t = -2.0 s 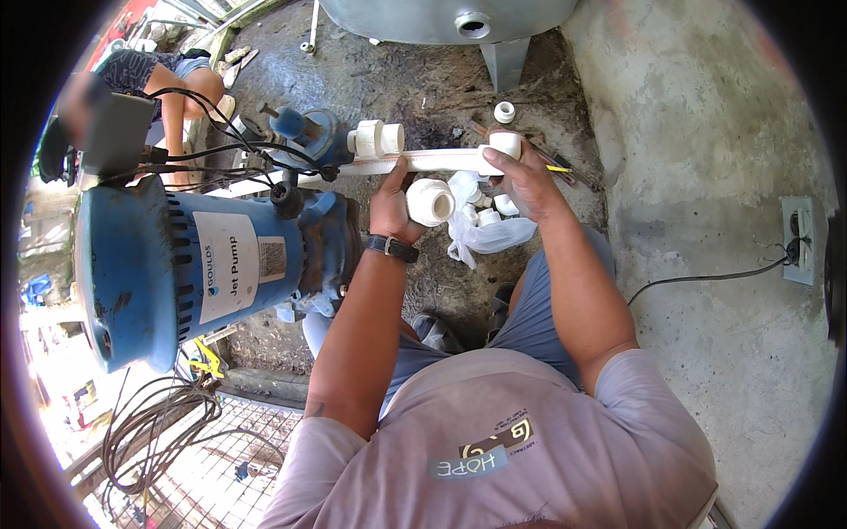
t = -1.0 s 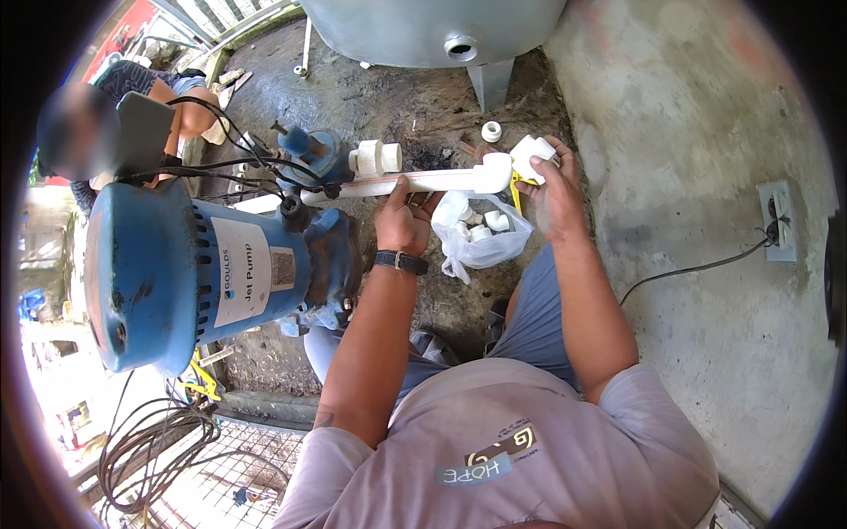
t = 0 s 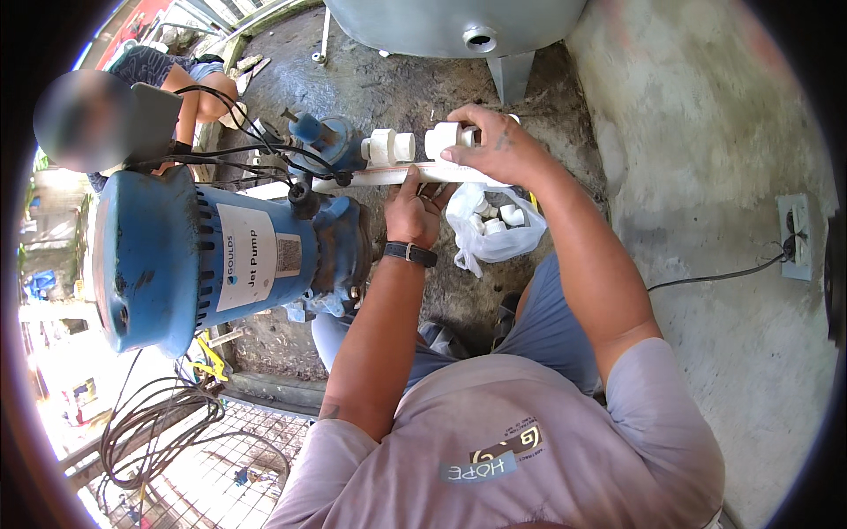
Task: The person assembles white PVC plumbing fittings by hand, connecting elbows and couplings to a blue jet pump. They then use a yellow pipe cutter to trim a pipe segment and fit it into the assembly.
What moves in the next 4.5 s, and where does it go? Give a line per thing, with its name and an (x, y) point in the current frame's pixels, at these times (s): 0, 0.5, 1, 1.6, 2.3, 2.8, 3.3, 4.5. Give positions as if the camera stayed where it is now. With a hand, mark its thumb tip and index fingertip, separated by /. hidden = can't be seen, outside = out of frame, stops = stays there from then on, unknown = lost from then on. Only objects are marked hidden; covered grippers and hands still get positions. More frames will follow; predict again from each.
long white PVC pipe with elbow: (421, 173) (425, 171) (428, 172) (431, 171) (457, 171) stops
left hand: (413, 168)/(417, 162) (414, 167)/(416, 160) (421, 167)/(416, 162) (421, 167)/(419, 162) (449, 150)/(433, 134) (444, 148)/(438, 135) (445, 148)/(436, 131) (442, 147)/(434, 126)
right hand: (448, 155)/(455, 123) (451, 139)/(460, 124) (449, 132)/(460, 133) (451, 131)/(463, 133) (452, 132)/(463, 134) (483, 136)/(483, 142) (518, 130)/(505, 135) (509, 129)/(480, 144)

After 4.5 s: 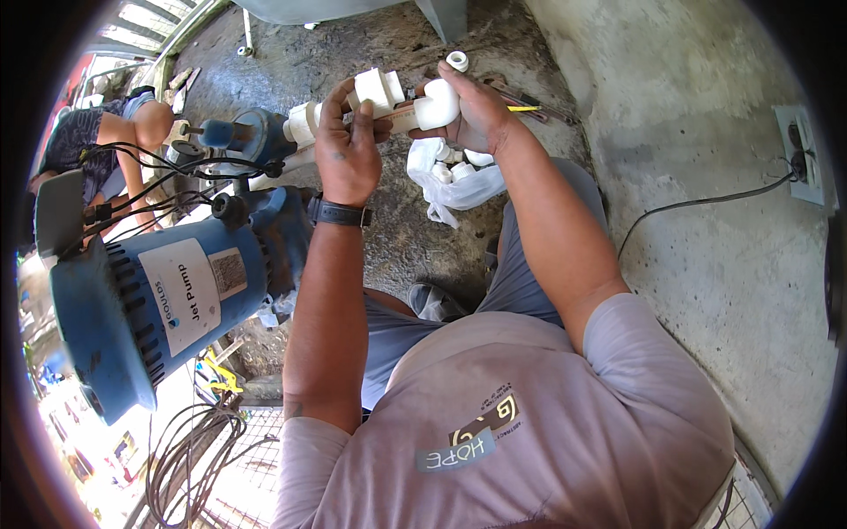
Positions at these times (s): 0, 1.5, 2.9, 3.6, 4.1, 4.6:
long white PVC pipe with elbow: (394, 122) (382, 129) (389, 128) (393, 124) (386, 127) (361, 133)
left hand: (368, 105)/(357, 84) (359, 113)/(349, 91) (361, 110)/(353, 90) (379, 121)/(350, 85) (385, 127)/(357, 85) (392, 133)/(338, 134)
right hand: (445, 65)/(418, 89) (431, 83)/(412, 86) (418, 119)/(413, 93) (404, 114)/(412, 94) (405, 108)/(410, 97) (409, 104)/(416, 95)

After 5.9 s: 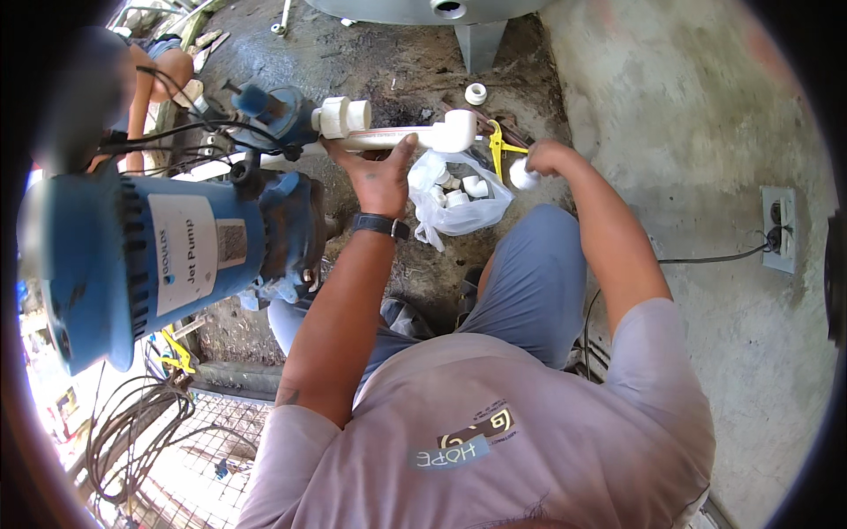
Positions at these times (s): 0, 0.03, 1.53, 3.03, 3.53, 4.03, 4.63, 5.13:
long white PVC pipe with elbow: (388, 138) (389, 138) (387, 130) (376, 130) (378, 126) (376, 126) (378, 125) (380, 119)
yellow pipe cutter: (499, 147) (499, 147) (568, 97) (432, 189) (426, 182) (427, 183) (424, 180) (425, 173)
left hand: (415, 141)/(331, 131) (415, 143)/(332, 131) (412, 138)/(340, 125) (419, 130)/(337, 121) (420, 127)/(341, 119) (418, 126)/(339, 119) (415, 127)/(340, 121) (434, 196)/(409, 165)
right hand: (525, 163)/(533, 160) (530, 175)/(539, 173) (578, 77)/(576, 76) (412, 192)/(418, 197) (409, 163)/(408, 162) (408, 162)/(415, 157) (410, 161)/(420, 158) (410, 168)/(427, 160)

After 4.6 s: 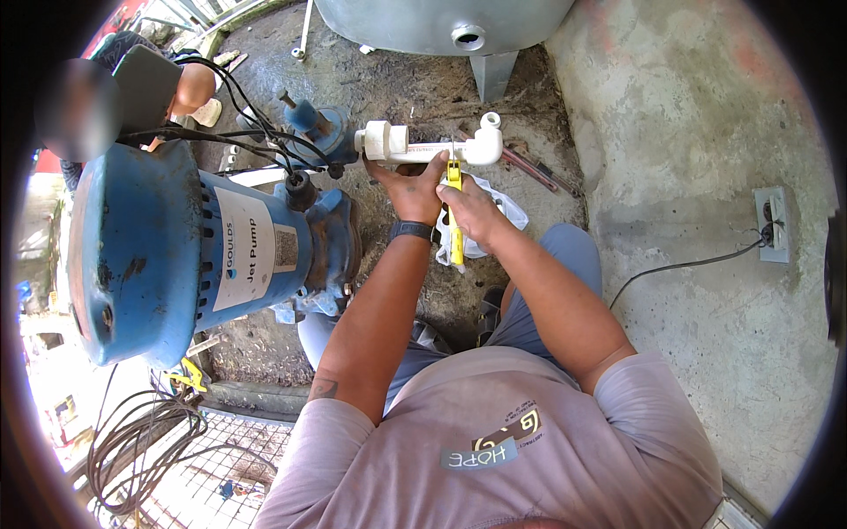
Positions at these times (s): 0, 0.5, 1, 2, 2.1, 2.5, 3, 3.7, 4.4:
yellow pipe cutter: (454, 206) (455, 198) (456, 199) (456, 197) (456, 194) (459, 190) (459, 187) (459, 160) (408, 95)
left hand: (447, 156)/(373, 148) (468, 220)/(439, 192) (478, 249)/(462, 209) (473, 237)/(480, 226) (473, 236)/(478, 225) (474, 239)/(475, 227) (474, 238)/(476, 221) (461, 211)/(447, 195) outside/(394, 486)
right hand: (441, 188)/(447, 186) (439, 195)/(452, 188) (436, 202)/(452, 185) (434, 183)/(445, 194) (427, 192)/(438, 204) (435, 209)/(441, 213) (437, 207)/(445, 209) (431, 172)/(439, 175) (472, 152)/(471, 156)

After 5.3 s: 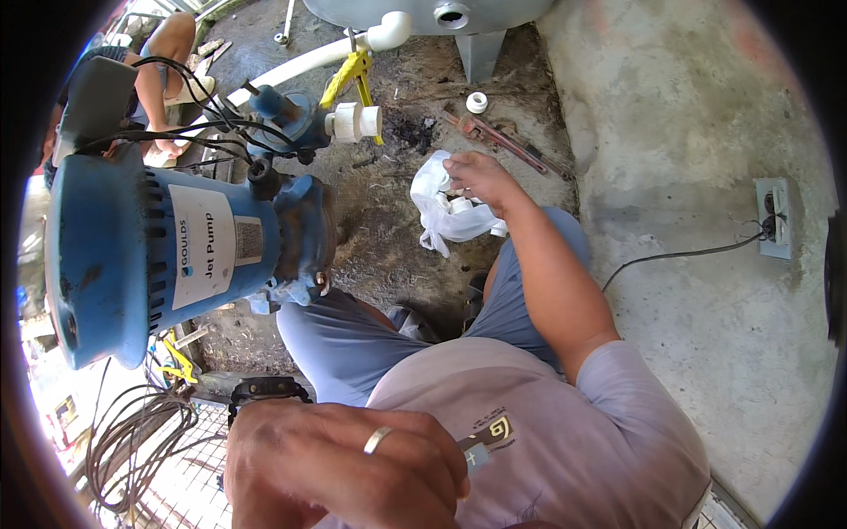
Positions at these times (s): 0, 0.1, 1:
right hand: (442, 165)/(448, 166) (443, 172)/(454, 169) (435, 184)/(451, 171)

